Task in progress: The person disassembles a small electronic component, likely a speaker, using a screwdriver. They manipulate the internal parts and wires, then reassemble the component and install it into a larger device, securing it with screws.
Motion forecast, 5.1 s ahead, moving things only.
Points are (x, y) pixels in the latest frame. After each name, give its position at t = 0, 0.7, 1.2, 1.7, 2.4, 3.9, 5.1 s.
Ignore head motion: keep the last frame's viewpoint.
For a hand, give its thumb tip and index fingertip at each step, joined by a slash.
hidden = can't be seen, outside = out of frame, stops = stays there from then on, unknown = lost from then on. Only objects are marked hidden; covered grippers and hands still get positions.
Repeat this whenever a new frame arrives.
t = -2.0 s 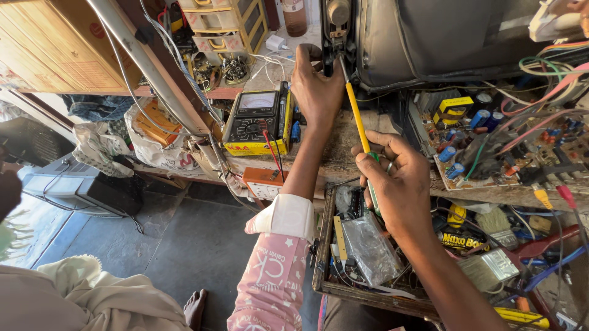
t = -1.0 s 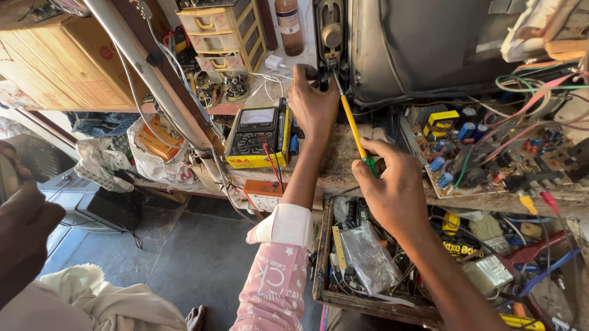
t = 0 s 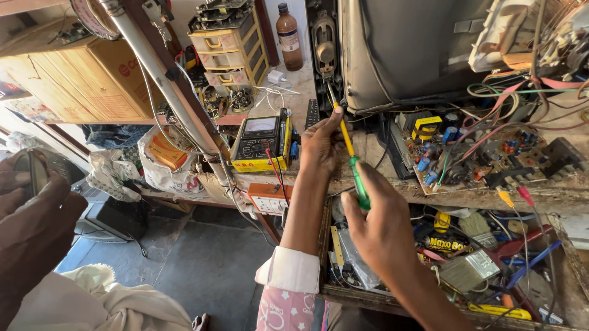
left hand: (338, 111)/(341, 118) (328, 95)/(311, 71) (325, 90)/(310, 71) (326, 89)/(305, 68) (329, 88)/(313, 72) (327, 95)/(308, 73) (326, 96)/(310, 77)
right hand: (349, 190)/(358, 163) (358, 182)/(366, 155) (346, 161)/(354, 150) (351, 161)/(356, 148) (364, 161)/(356, 142) (345, 166)/(342, 146) (344, 162)/(342, 147)

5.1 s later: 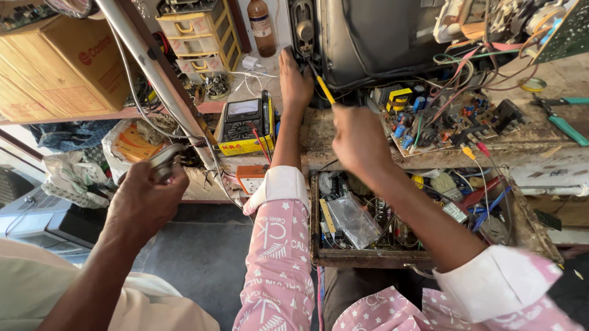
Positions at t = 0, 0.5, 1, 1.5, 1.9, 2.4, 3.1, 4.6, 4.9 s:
yellow screwdriver with green handle: (332, 102) (335, 101) (334, 97) (330, 103) (342, 102) (329, 101) (335, 105) (400, 218) (404, 213)
left hand: (307, 70)/(292, 52) (306, 69)/(289, 49) (305, 66)/(284, 45) (305, 67)/(291, 49) (307, 69)/(290, 52) (307, 66)/(286, 46) (310, 67)/(287, 47) (317, 73)/(288, 46) (297, 22)/(266, 21)
right hand: (335, 122)/(331, 109) (342, 127)/(337, 116) (337, 117)/(333, 99) (332, 118)/(332, 96) (343, 110)/(334, 102) (334, 124)/(335, 110) (335, 114)/(337, 103) (418, 242)/(411, 225) (548, 148)/(546, 136)

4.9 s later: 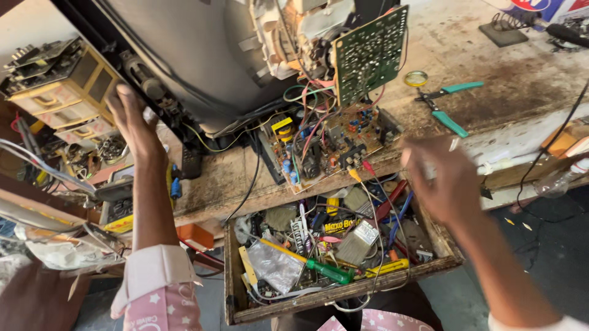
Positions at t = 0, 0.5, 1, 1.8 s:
teal-handled wire cutters: (439, 102) (466, 72) (474, 68) (474, 68)
open CRT television: (253, 41) (247, 21) outside (280, 2)
left hand: (127, 93)/(108, 91) (100, 61)/(126, 81) (113, 49)/(140, 65) (128, 70)/(155, 70)
right hand: (402, 162)/(399, 151) (431, 79)/(433, 70) outside/(391, 11) (433, 15)/(422, 23)

